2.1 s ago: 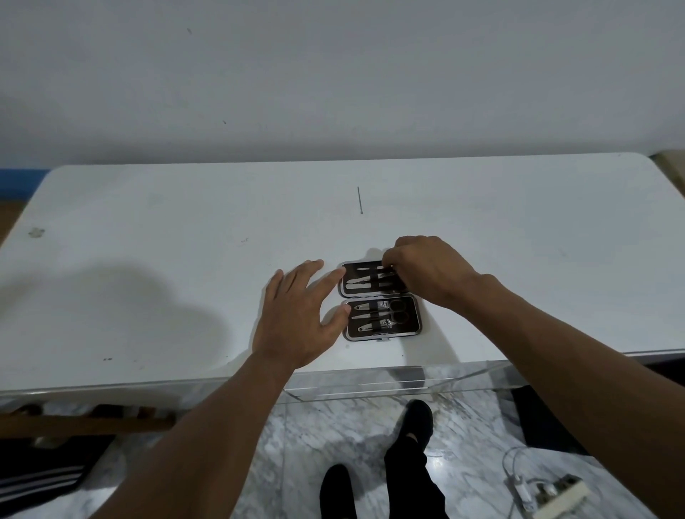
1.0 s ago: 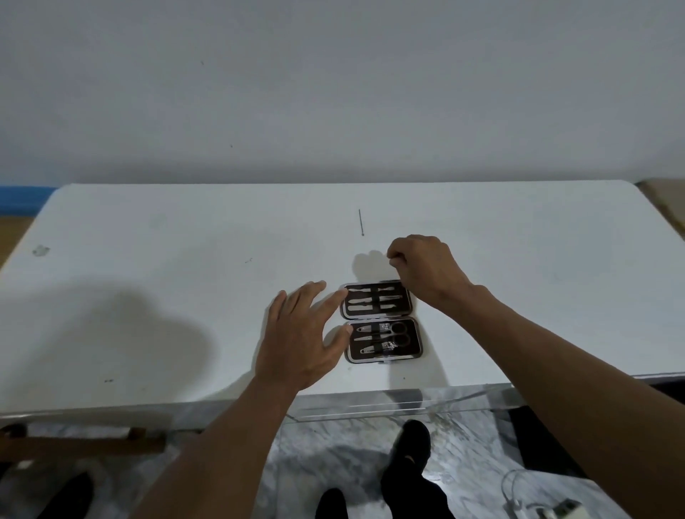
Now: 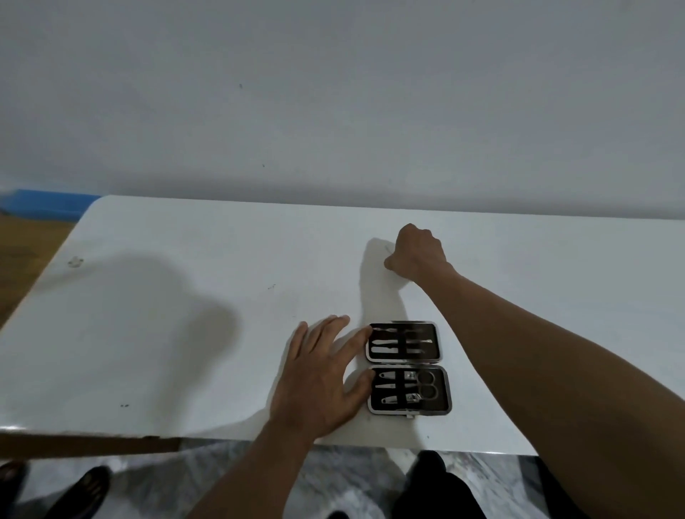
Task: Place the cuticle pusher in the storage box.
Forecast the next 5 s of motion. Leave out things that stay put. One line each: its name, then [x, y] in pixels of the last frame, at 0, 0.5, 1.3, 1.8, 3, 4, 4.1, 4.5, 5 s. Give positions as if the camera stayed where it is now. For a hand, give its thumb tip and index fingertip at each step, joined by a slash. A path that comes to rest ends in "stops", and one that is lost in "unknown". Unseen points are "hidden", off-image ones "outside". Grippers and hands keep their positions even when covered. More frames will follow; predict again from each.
thin metal cuticle pusher: [406, 266] [423, 285] [428, 319] [423, 323] [410, 330] [399, 333] [398, 332] hidden hidden
right hand: [397, 262]/[403, 255] [414, 278]/[415, 274] [441, 324]/[433, 324] [452, 326]/[433, 325] [444, 330]/[428, 336] [424, 327]/[407, 331] [432, 323]/[413, 328] [437, 348]/[435, 333] [451, 385]/[437, 357]

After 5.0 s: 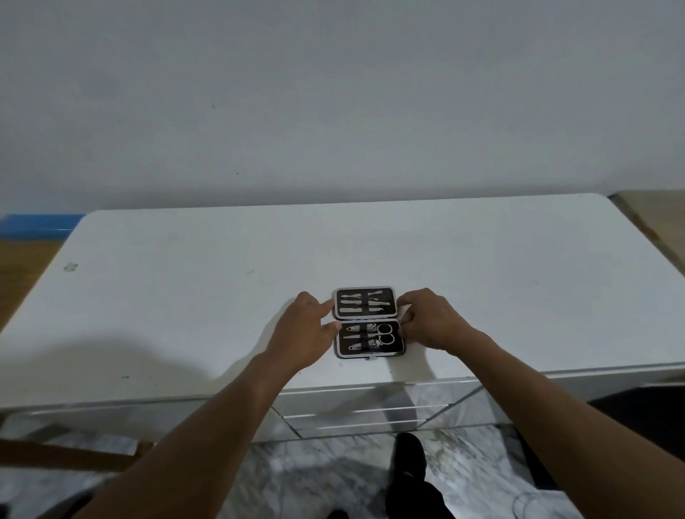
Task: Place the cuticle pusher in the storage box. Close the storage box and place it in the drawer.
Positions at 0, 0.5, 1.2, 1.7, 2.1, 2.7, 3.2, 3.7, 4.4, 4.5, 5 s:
white drawer: [369, 400] [369, 400] [369, 400] [369, 400] [369, 400] [369, 400] [369, 400] [369, 400] [376, 405] [377, 416] [389, 497]
left hand: [338, 319]/[329, 300] [331, 324]/[337, 306] [330, 322]/[331, 306] [332, 323]/[334, 309] [338, 324]/[336, 316] [343, 344]/[338, 329] [340, 341]/[338, 327] [350, 431]/[357, 410] [357, 425]/[338, 394] [351, 430]/[340, 407] outside/[341, 469]
right hand: [405, 330]/[394, 312] [407, 328]/[390, 311] [400, 326]/[393, 295] [389, 298]/[396, 294] [394, 315]/[392, 313] [392, 337]/[391, 326] [391, 338]/[392, 330] [408, 417]/[404, 394] [385, 412]/[395, 392] [389, 418]/[399, 411] [408, 518]/[420, 469]

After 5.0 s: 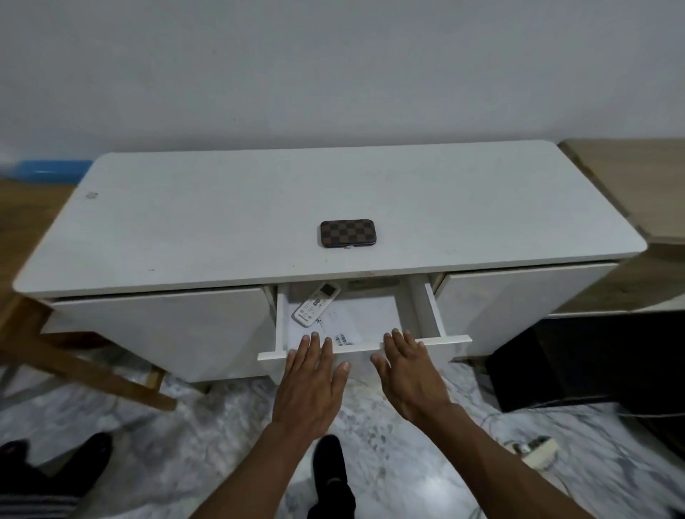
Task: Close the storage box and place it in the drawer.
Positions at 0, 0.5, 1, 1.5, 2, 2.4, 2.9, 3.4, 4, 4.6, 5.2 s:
brown checkered manicure case: [348, 233] [348, 233] [348, 233] [348, 233] [341, 231] [354, 242] [362, 292] [355, 324] [351, 324] [351, 327] [367, 341]
white drawer: [365, 356] [369, 396] [365, 401] stops
left hand: [344, 369]/[327, 331] [351, 409]/[328, 372] [344, 394]/[320, 350] [312, 252]/[301, 231] [314, 252]/[306, 241] [315, 248]/[307, 226] [323, 258]/[308, 235] [321, 256]/[307, 235] [319, 260]/[306, 240] [320, 261]/[307, 243] [338, 348]/[326, 323]
right hand: [376, 352]/[388, 330] [382, 401]/[394, 369] [378, 381]/[389, 360] [348, 246]/[355, 233] [339, 245]/[340, 217] [354, 257]/[357, 238] [362, 311]/[364, 280] [360, 343]/[357, 313] [360, 342]/[352, 312] [361, 340]/[356, 321] [378, 350]/[379, 337]

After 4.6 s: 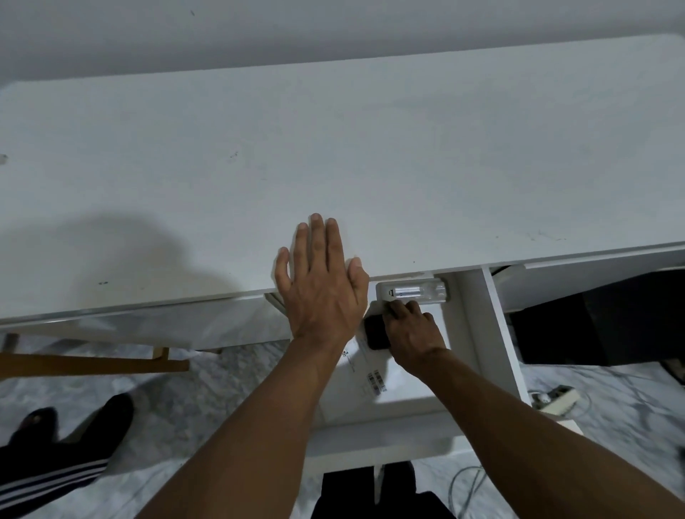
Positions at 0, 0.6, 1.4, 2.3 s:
brown checkered manicure case: [386, 331] [431, 404] [431, 404] hidden
white drawer: [401, 452] [401, 452] [420, 415] [392, 295]
left hand: [347, 258]/[325, 227] [386, 406]/[361, 355] [383, 469]/[355, 416] [361, 327]/[337, 281]
right hand: [396, 339]/[387, 312] [435, 391]/[432, 365] [449, 462]/[464, 397] [413, 315]/[436, 264]

